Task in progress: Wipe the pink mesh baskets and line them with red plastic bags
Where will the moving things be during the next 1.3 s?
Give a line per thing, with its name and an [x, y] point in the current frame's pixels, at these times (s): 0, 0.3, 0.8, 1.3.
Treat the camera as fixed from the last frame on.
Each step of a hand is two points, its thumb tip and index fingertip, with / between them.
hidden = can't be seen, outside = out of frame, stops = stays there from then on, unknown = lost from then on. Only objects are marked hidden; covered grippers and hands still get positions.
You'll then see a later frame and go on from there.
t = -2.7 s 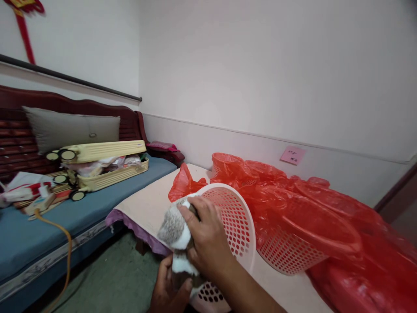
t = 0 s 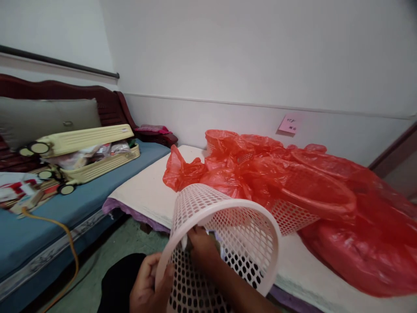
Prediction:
pink mesh basket: [218, 248] [212, 246] [211, 241] [212, 249]
gray and white striped cloth: [210, 242] [195, 277] [195, 279] [171, 272]
left hand: [174, 258]/[168, 257] [167, 252]/[160, 253] [163, 230]/[157, 230] [158, 249]/[155, 247]
right hand: [195, 247]/[187, 234] [199, 297]/[193, 285] [198, 293]/[192, 285] [176, 286]/[170, 267]

